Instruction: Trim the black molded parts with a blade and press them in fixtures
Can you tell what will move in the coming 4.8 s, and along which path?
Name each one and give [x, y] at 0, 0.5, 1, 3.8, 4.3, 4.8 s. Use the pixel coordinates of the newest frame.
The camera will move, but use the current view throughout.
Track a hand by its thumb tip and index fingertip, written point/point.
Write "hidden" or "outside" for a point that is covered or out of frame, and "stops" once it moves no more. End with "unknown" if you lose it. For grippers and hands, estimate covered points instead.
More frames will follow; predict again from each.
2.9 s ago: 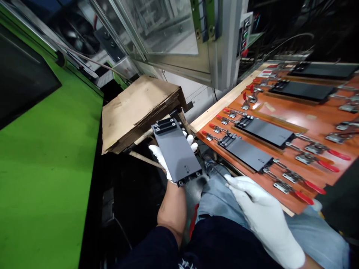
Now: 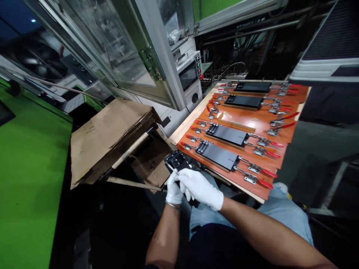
thin metal trimming blade: [173, 169] [184, 155] [182, 174] [217, 179] [220, 182] [222, 184]
right hand: [180, 173]/[180, 181] [189, 163]/[186, 166] [187, 180]/[190, 190] [205, 189]/[201, 173] [209, 191]/[202, 173] [215, 192]/[207, 180]

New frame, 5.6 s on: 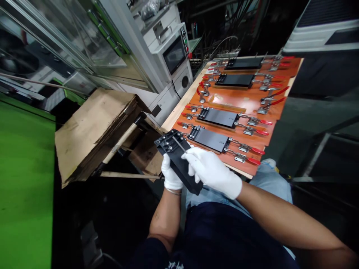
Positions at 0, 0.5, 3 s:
black molded part: [179, 160] [176, 160] [173, 156]
thin metal trimming blade: [181, 146] [180, 139] [187, 155]
left hand: [166, 152]/[183, 147] [162, 153]/[174, 147] [159, 145]/[176, 143]
right hand: [187, 155]/[182, 163] [186, 147]/[182, 153] [192, 169]/[183, 173]

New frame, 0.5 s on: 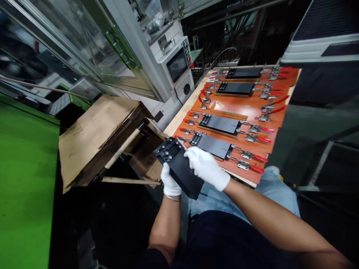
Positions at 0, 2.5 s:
thin metal trimming blade: [183, 146] [190, 162]
left hand: [165, 160]/[177, 154] [162, 151]/[179, 149]
right hand: [189, 154]/[185, 160] [195, 176]/[186, 180]

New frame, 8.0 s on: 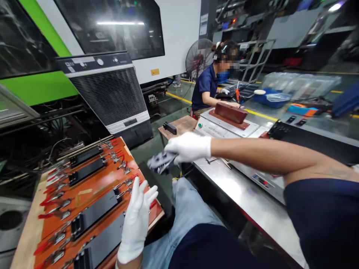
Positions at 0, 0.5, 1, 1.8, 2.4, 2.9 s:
black molded part: [164, 161] [242, 103] [237, 106] [240, 104] [226, 110] [233, 112]
left hand: [139, 194]/[138, 180] [160, 173]/[157, 166] [184, 155]/[181, 155] [192, 157]/[187, 156] [201, 149]/[198, 144] [208, 132]/[200, 125]
right hand: [174, 159]/[173, 154] [231, 101]/[240, 98] [228, 98]/[243, 98] [225, 96]/[241, 91] [227, 112]/[230, 115] [230, 143]/[233, 147]

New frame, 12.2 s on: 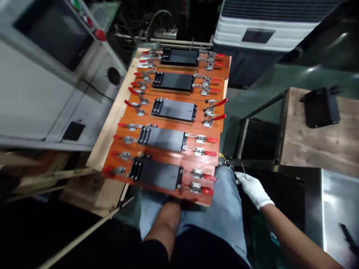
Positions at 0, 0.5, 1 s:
thin metal trimming blade: [244, 170] [261, 183] [220, 109]
right hand: [236, 176]/[233, 176] [247, 199]/[241, 179] [221, 119]/[222, 112]

